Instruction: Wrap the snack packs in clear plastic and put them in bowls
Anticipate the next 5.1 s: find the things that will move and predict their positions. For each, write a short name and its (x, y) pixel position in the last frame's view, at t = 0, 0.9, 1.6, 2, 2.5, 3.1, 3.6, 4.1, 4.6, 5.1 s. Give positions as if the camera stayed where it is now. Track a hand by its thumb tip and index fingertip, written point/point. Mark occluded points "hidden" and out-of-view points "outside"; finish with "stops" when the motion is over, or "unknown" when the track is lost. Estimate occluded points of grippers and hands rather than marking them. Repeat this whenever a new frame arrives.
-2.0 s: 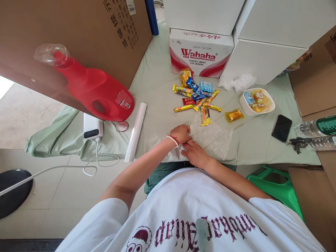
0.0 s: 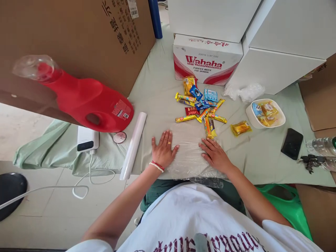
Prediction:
clear plastic wrap sheet: (189, 155) (196, 156) (196, 156) (196, 156) (196, 156) (193, 152) (196, 151) (197, 153) (199, 151) (191, 146)
yellow snack pack: (189, 84) (197, 81) (191, 153) (194, 154) (198, 156) (198, 156) (198, 156) (198, 156) (198, 156) (192, 150)
left hand: (178, 146)/(174, 132) (175, 147)/(171, 134) (176, 149)/(170, 136) (175, 156)/(181, 147) (167, 181)/(178, 175) (174, 143)/(171, 149) (173, 139)/(170, 141) (184, 151)/(184, 142) (184, 151)/(190, 141) (181, 139)/(177, 134)
right hand: (203, 155)/(199, 146) (194, 90)/(195, 74) (191, 159)/(186, 148) (194, 159)/(190, 149) (214, 181)/(207, 175) (207, 183)/(202, 172) (224, 156)/(224, 156) (199, 138)/(201, 124) (198, 136)/(197, 136) (195, 153)/(190, 150)

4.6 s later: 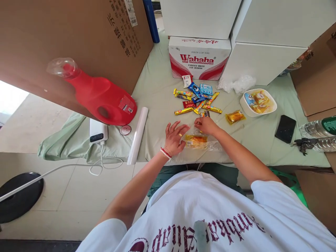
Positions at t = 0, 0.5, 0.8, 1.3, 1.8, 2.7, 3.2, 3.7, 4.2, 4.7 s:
clear plastic wrap sheet: (197, 141) (190, 137) (191, 139) (189, 138) (193, 136) (187, 136) (243, 110) (254, 100) hidden hidden
yellow snack pack: (196, 140) (189, 137) (189, 138) (190, 138) (192, 136) (187, 136) (244, 109) (254, 98) (258, 100) (258, 100)
clear plastic wrap sheet: hidden hidden hidden hidden hidden hidden hidden hidden (232, 85) (234, 102)
crumpled clear plastic wad: (243, 83) (243, 83) (243, 83) (243, 83) (243, 83) (243, 83) (243, 83) (243, 83) (243, 82) (226, 101)
left hand: (183, 139)/(187, 130) (180, 130)/(176, 126) (175, 133)/(177, 133) (176, 141)/(174, 136) (197, 141)/(200, 139) (182, 151)/(188, 149) (174, 147)/(177, 145) (171, 144)/(172, 140) (171, 144)/(173, 140) (174, 144)/(175, 142)
right hand: (195, 125)/(194, 126) (193, 140)/(188, 139) (194, 147)/(187, 144) (195, 147)/(187, 145) (200, 150)/(193, 149) (186, 142)/(188, 137) (251, 111)/(251, 103) (257, 95)/(259, 94) (230, 85)/(230, 84) (240, 101)/(242, 99)

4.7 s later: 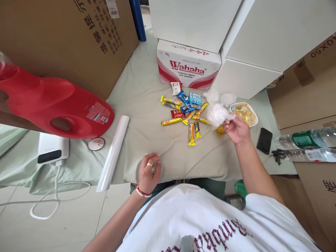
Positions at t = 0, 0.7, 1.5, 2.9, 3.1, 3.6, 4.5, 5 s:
clear plastic wrap sheet: (225, 118) (210, 151) (234, 159) (194, 159) (189, 159) (190, 154) (185, 159) (184, 163)
crumpled clear plastic wad: (216, 115) (178, 153) (229, 98) stops
left hand: (161, 161)/(162, 159) (180, 155)/(176, 149) (218, 101)/(211, 104) (190, 159)/(188, 158) (186, 156)/(182, 157) (179, 153)/(174, 153) (167, 144)/(169, 145) (166, 152)/(161, 157)
right hand: (230, 118)/(232, 116) (206, 148)/(213, 141) (234, 161)/(235, 158) (197, 155)/(197, 154) (199, 154)/(198, 151) (204, 154)/(204, 153) (203, 154)/(205, 143) (206, 150)/(205, 151)

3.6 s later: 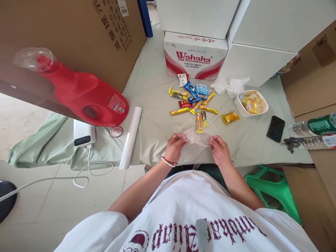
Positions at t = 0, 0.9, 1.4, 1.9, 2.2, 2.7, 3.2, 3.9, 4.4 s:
clear plastic wrap sheet: (196, 138) (192, 144) (192, 148) (192, 148) (188, 145) (188, 145) (188, 145) (188, 145) (186, 141)
white and red snack pack: (182, 80) (182, 80) (182, 80) (182, 80) (182, 80) (181, 78) (183, 112) (186, 144) (186, 144)
left hand: (186, 137)/(182, 138) (175, 129)/(177, 132) (174, 138)/(170, 143) (176, 144)/(178, 137) (174, 146)/(174, 133) (175, 147)/(175, 134) (175, 147)/(173, 132) (162, 170)/(175, 159) (167, 138)/(167, 139)
right hand: (210, 138)/(210, 139) (209, 139)/(211, 130) (212, 136)/(212, 138) (212, 138)/(211, 139) (224, 127)/(223, 129) (180, 74)/(188, 79) (186, 116)/(178, 102) (204, 167)/(197, 156) (206, 137)/(203, 136)

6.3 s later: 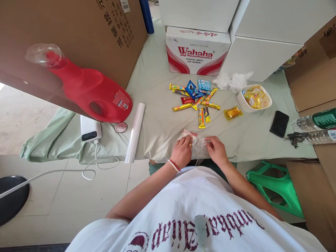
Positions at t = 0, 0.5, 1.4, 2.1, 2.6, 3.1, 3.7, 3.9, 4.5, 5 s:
clear plastic wrap sheet: (193, 140) (183, 135) hidden hidden (264, 99) stops
white and red snack pack: (188, 137) (183, 135) hidden (264, 98) stops
clear plastic wrap sheet: (223, 80) (223, 80) (223, 80) (223, 80) (222, 77) (211, 127) (206, 137) (205, 137) (203, 138) (200, 143)
left hand: (189, 149)/(194, 139) (179, 153)/(185, 146) (176, 144)/(179, 141) (177, 143)/(179, 141) (176, 144)/(180, 142) (203, 129)/(199, 126) (203, 134)/(200, 133) (199, 134)/(196, 137) (190, 132)/(186, 137) (191, 139)/(183, 136)
right hand: (206, 143)/(204, 140) (180, 139)/(180, 133) unknown

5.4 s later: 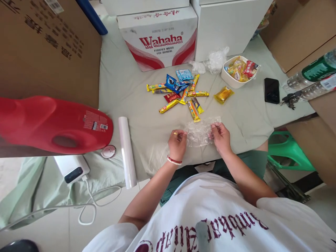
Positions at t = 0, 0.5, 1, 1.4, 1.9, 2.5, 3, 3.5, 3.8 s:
clear plastic wrap sheet: (200, 132) (205, 145) (199, 160) (205, 155) (204, 141) (195, 142) stops
bunch of yellow snack bars: (195, 109) (195, 109) (195, 109) (195, 109) (195, 109) (198, 110) (183, 94) (206, 106) (209, 123)
left hand: (186, 132)/(183, 134) (165, 139)/(163, 144) (162, 144)/(162, 148) (166, 152)/(164, 144) (185, 144)/(177, 132) (174, 148)/(172, 137) (174, 148)/(171, 137) (181, 142)/(174, 133) (172, 144)/(171, 135)
right hand: (212, 125)/(212, 128) (219, 126)/(220, 124) (207, 134)/(207, 135) (212, 126)/(211, 127) (210, 102)/(210, 105) (197, 114)/(199, 106) (181, 96)/(186, 89) (204, 113)/(203, 109) (207, 129)/(206, 125)

